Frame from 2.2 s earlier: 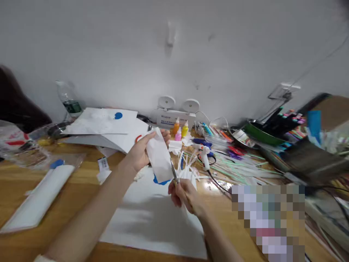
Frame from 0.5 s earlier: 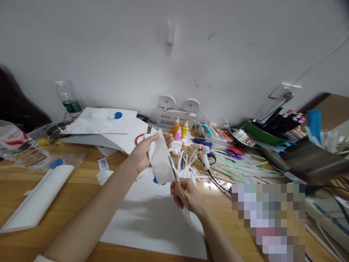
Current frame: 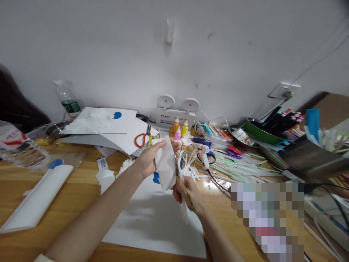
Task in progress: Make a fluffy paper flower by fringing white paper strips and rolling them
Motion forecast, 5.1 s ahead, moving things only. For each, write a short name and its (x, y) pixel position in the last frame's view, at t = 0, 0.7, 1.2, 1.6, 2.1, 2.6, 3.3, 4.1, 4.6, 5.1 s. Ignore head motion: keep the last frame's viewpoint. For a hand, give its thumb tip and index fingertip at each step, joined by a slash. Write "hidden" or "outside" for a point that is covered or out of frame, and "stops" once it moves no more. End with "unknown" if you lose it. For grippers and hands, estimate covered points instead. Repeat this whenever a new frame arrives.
folded white tissue paper: (165, 164) (165, 164) (164, 164) (164, 163) (165, 163) (168, 167) (169, 170) (169, 171) (172, 175) (172, 179)
gold-handled scissors: (181, 180) (180, 179) (180, 178) (180, 177) (181, 178) (181, 176) (182, 175) (182, 176) (183, 175) (184, 173)
left hand: (168, 143)/(175, 139) (168, 142)/(175, 138) (169, 144)/(176, 138) (167, 142)/(174, 137) (167, 143)/(175, 138) (175, 150)/(182, 145) (176, 150)/(183, 147) (174, 148)/(181, 145) (178, 153)/(187, 151) (182, 158)/(189, 157)
right hand: (178, 179)/(173, 192) (173, 180)/(174, 196) (173, 178)/(172, 191) (173, 177)/(173, 189) (175, 176)/(173, 193) (176, 176)/(175, 190) (175, 174)/(179, 192) (174, 174)/(178, 188) (180, 172)/(179, 191) (181, 170)/(179, 189)

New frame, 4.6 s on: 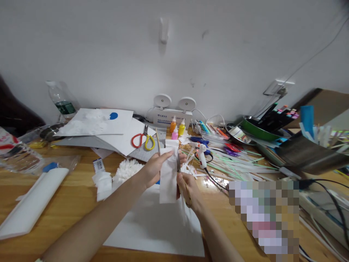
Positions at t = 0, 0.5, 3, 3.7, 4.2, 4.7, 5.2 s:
folded white tissue paper: (168, 175) (169, 179) (171, 198) (171, 171) (161, 151) (151, 140) (156, 144)
gold-handled scissors: (181, 175) (182, 173) hidden (231, 173) (183, 175) (175, 177) (175, 179)
left hand: (175, 153)/(183, 151) (179, 158)/(186, 157) (191, 180)/(195, 185) (184, 155)/(185, 156) (156, 125)/(165, 124) (148, 120)/(156, 119) (154, 123)/(162, 122)

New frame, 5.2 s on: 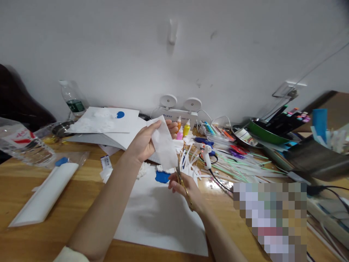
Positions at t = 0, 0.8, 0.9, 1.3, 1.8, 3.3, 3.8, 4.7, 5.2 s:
folded white tissue paper: (164, 143) (164, 145) (163, 145) (162, 146) (161, 146) (173, 154) (171, 151) (173, 154) (179, 155)
gold-handled scissors: (180, 178) (180, 178) (180, 177) (178, 177) (177, 177) (185, 177) (184, 176) (184, 175) (189, 173)
left hand: (162, 122)/(170, 122) (162, 123)/(171, 123) (162, 123)/(170, 122) (160, 123)/(168, 122) (159, 123)/(167, 122) (174, 132)/(183, 131) (172, 130)/(180, 129) (175, 132)/(183, 131) (181, 135)/(190, 134)
right hand: (170, 182)/(169, 182) (172, 179)/(172, 187) (172, 179)/(172, 188) (172, 179)/(173, 190) (171, 181)/(173, 190) (182, 175)/(174, 187) (178, 176)/(175, 187) (181, 175)/(174, 187) (184, 173)/(180, 188)

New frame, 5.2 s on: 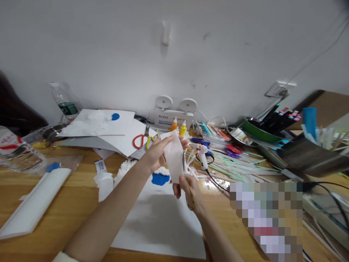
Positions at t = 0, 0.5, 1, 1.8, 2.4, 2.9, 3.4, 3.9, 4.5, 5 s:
folded white tissue paper: (174, 157) (180, 154) (179, 158) (180, 160) (178, 158) (176, 158) (179, 167) (178, 169) (177, 169) (176, 166)
left hand: (176, 137)/(184, 135) (187, 148)/(188, 145) (183, 149)/(174, 157) (184, 152)/(174, 159) (183, 148)/(177, 156) (183, 147)/(174, 156) (186, 156)/(175, 162) (187, 158)/(175, 164) (188, 153)/(175, 162) (184, 150)/(176, 158)
right hand: (180, 175)/(176, 191) (188, 168)/(174, 179) (183, 170)/(178, 184) (183, 169)/(181, 185) (180, 170)/(183, 186) (183, 171)/(179, 187) (186, 169)/(182, 184) (185, 169)/(182, 185) (185, 169)/(183, 188) (182, 169)/(183, 189)

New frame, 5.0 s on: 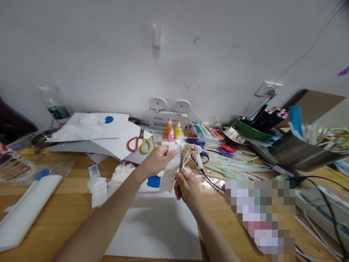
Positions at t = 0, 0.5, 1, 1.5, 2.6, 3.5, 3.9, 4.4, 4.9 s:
folded white tissue paper: (170, 168) (170, 171) (169, 174) (168, 175) (164, 176) (156, 144) (153, 146) (152, 148) (153, 150)
gold-handled scissors: (181, 172) (182, 172) (183, 171) (183, 172) (181, 173) (172, 179) stops
right hand: (176, 171)/(178, 190) (180, 170)/(176, 186) (181, 170)/(179, 187) (180, 169)/(175, 183) (176, 171)/(174, 185) (170, 180)/(163, 189) (169, 181)/(163, 190) (167, 182)/(164, 190) (166, 183)/(167, 192)

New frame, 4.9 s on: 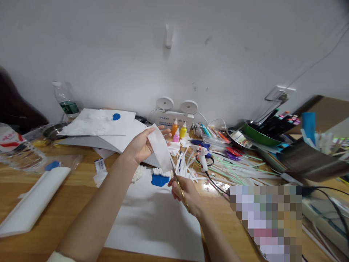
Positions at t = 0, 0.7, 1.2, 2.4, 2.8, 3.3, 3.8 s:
folded white tissue paper: (160, 148) (160, 148) (159, 149) (158, 148) (164, 154) (167, 156) (167, 154)
left hand: (156, 130)/(164, 127) (155, 129)/(163, 127) (155, 129)/(162, 126) (155, 128)/(162, 125) (162, 132)/(171, 129) (167, 135)/(176, 133) (165, 134)/(173, 130)

